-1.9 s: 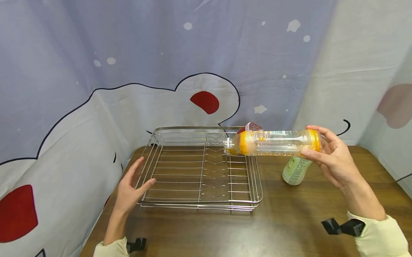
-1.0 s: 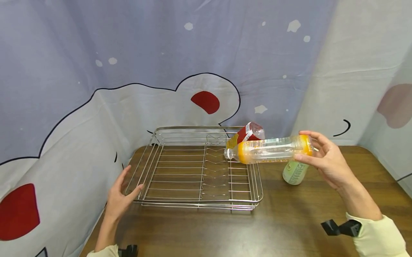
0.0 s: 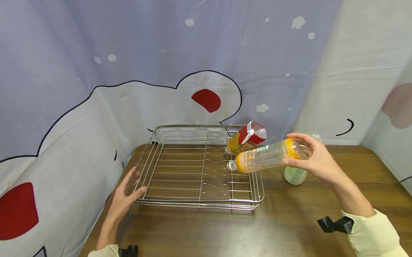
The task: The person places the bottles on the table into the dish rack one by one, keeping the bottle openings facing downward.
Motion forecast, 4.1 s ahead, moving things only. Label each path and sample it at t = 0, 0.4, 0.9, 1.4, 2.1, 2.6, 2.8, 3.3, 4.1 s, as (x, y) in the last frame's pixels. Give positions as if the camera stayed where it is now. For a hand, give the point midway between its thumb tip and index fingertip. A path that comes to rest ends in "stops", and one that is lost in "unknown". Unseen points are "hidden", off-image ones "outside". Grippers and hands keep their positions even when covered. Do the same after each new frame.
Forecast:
clear bottle with orange label: (265, 156) (260, 157) (254, 157) stops
right hand: (281, 148) (271, 149) (262, 149) (259, 150) (259, 150) (283, 139) (317, 129) (331, 154) (311, 166)

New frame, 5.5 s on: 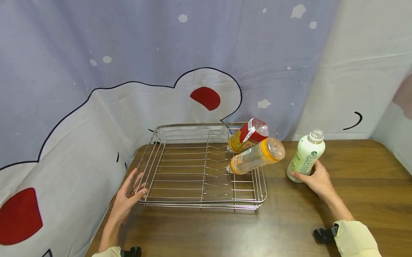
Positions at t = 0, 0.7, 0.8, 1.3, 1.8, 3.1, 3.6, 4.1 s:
pale green and white bottle: (306, 157) (312, 157) (313, 156) (319, 151) (320, 146) (291, 152) (275, 157) (262, 162)
left hand: (140, 177) (140, 177) (140, 177) (140, 178) (140, 177) (140, 177) (135, 174) (150, 169)
right hand: (294, 164) (298, 164) (300, 164) (306, 161) (307, 158) (294, 161) (284, 161) (276, 162)

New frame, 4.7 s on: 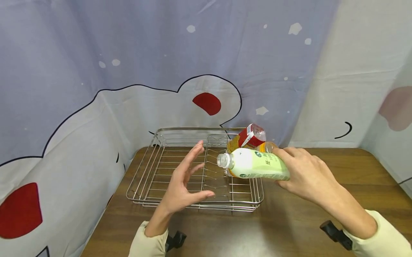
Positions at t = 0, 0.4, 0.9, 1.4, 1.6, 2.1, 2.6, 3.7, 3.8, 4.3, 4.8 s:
pale green and white bottle: (256, 165) (253, 169) (255, 173) (254, 176) (255, 176) (259, 174) (264, 176) (267, 178) (268, 176) (276, 169) (278, 166)
left hand: (207, 168) (228, 171) (238, 175) (237, 178) (234, 177) (229, 176) (234, 177) (236, 179) (233, 177) (195, 165) (145, 164)
right hand: (271, 164) (270, 167) (272, 169) (273, 171) (272, 173) (302, 173) (307, 173) (298, 170) (299, 169) (308, 161) (310, 159)

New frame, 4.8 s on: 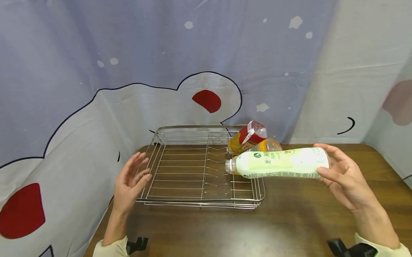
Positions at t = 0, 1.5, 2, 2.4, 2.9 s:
pale green and white bottle: (279, 163) (270, 176) (265, 179) (263, 179) (260, 181)
left hand: (145, 163) (143, 175) stops
right hand: (311, 157) (289, 167) (282, 169) (276, 170) (269, 174)

